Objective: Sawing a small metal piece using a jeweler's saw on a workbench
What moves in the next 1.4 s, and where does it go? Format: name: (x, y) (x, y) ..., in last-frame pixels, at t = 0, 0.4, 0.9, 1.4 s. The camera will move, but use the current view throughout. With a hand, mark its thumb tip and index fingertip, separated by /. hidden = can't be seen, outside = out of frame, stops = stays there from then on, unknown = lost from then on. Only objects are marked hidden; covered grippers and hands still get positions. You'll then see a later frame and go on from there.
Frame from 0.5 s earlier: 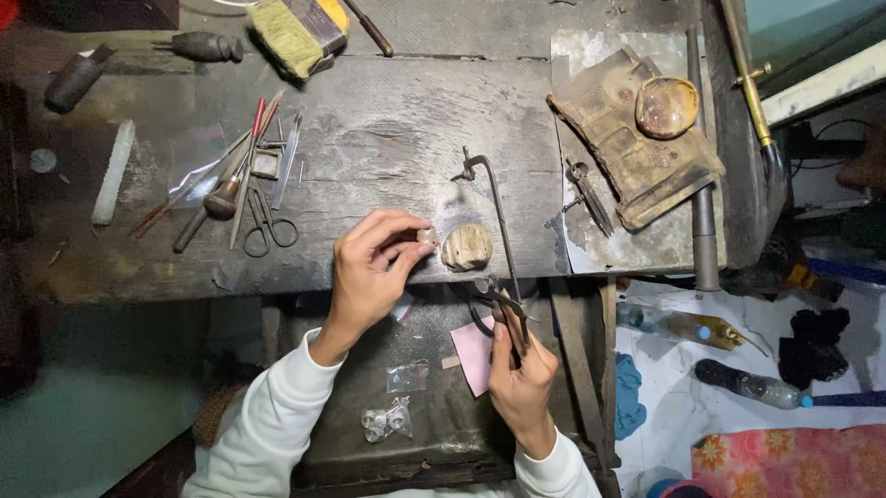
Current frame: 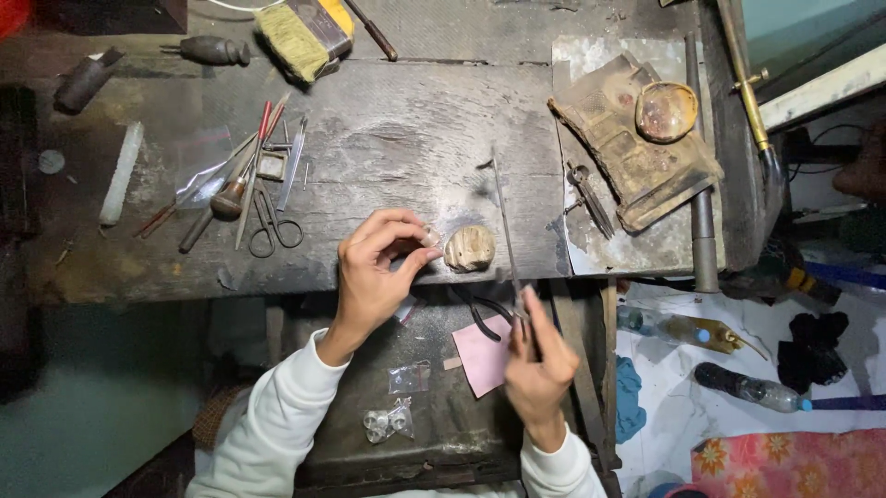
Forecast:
jeweler's saw: (509, 255) (546, 224) (542, 236) (542, 236)
small silver ring: (431, 239) (413, 251) (397, 248) (397, 248)
left hand: (439, 249)/(428, 242) (442, 260)/(421, 238) (449, 372)/(464, 366) (387, 355)/(413, 331)
right hand: (517, 323)/(532, 297) (566, 279)/(580, 261) (506, 331)/(500, 304) (779, 398)/(701, 371)

